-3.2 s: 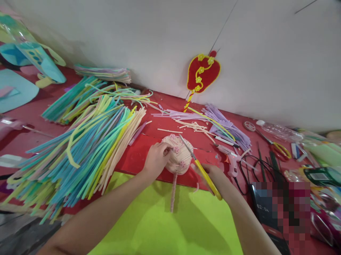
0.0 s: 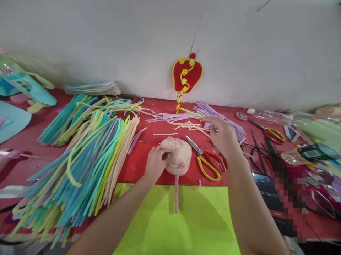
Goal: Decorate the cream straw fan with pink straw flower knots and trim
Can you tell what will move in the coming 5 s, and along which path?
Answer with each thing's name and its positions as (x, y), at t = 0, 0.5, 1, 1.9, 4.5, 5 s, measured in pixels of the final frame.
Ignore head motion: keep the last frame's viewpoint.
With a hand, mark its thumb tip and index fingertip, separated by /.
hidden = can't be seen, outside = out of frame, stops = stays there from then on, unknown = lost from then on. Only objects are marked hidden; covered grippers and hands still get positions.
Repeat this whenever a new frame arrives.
yellow-handled scissors: (202, 159) (202, 159) (202, 159) (203, 139) (189, 129) (189, 129)
pink hot glue gun: (228, 150) (228, 150) (228, 150) hidden (237, 147) (242, 144)
red string bundle: (216, 161) (216, 161) (216, 161) (212, 137) (195, 123) (195, 123)
left hand: (167, 156)/(171, 153) (167, 156)/(170, 152) (168, 155)/(170, 152) (167, 155)/(171, 153) (165, 142)/(165, 136) (163, 139)/(160, 139)

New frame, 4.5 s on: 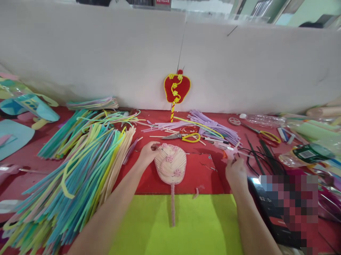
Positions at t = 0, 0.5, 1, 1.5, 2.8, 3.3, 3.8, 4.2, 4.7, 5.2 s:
pink hot glue gun: (230, 152) (234, 149) (236, 150) (213, 155) (195, 169) (193, 175) (191, 175) (202, 173) (203, 170) (201, 150)
left hand: (161, 150)/(160, 145) (157, 147)/(155, 147) (157, 170)/(154, 168) (163, 164)/(166, 165) (162, 168)/(167, 168) (165, 169)/(169, 167) (163, 165)/(166, 164) (166, 169)/(166, 169) (170, 180)/(174, 179) (164, 178)/(170, 173)
right hand: (230, 159)/(232, 156) (233, 157)/(237, 155) (234, 157)/(239, 154) (205, 164)/(218, 159) (190, 179)/(201, 173) (190, 184)/(200, 178) (189, 185)/(197, 180) (194, 182)/(209, 179) (197, 179)/(209, 177) (198, 162)/(207, 156)

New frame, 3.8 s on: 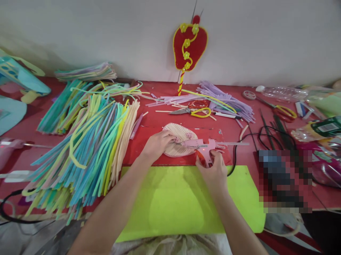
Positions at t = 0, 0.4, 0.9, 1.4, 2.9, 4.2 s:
pink hot glue gun: (204, 147) (215, 146) (217, 142) (217, 122) (204, 146) (220, 149)
left hand: (172, 139)/(175, 138) (176, 143)/(176, 142) (181, 152)/(184, 152) (175, 151)/(180, 147) (181, 161)/(182, 153) (181, 161)/(183, 151)
right hand: (199, 157)/(207, 152) (205, 154)/(219, 152) (208, 151)/(221, 150) (210, 135)/(220, 129) (201, 155)/(209, 154) (211, 155)/(220, 159)

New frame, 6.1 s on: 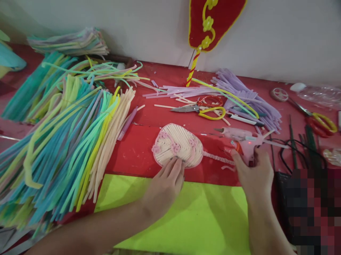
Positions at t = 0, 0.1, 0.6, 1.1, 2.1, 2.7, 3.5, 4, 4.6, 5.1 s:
pink hot glue gun: hidden (244, 135) (235, 136) stops
left hand: (178, 177)/(184, 165) (177, 176)/(183, 165) (177, 176)/(182, 164) (173, 167)/(181, 165) (165, 168)/(172, 156) (166, 167)/(172, 155) (165, 168)/(173, 156) (164, 163)/(174, 155) stops

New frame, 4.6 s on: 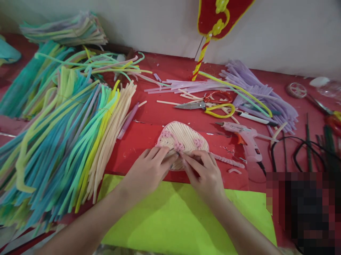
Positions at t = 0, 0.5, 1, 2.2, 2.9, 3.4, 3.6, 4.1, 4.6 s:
right hand: (187, 163)/(180, 154) (188, 163)/(181, 155) (188, 163)/(180, 154) (187, 164)/(181, 155) (185, 169)/(183, 169) (182, 170)/(181, 170) (183, 170)/(182, 171) (183, 171)/(178, 162) (193, 165)/(180, 160)

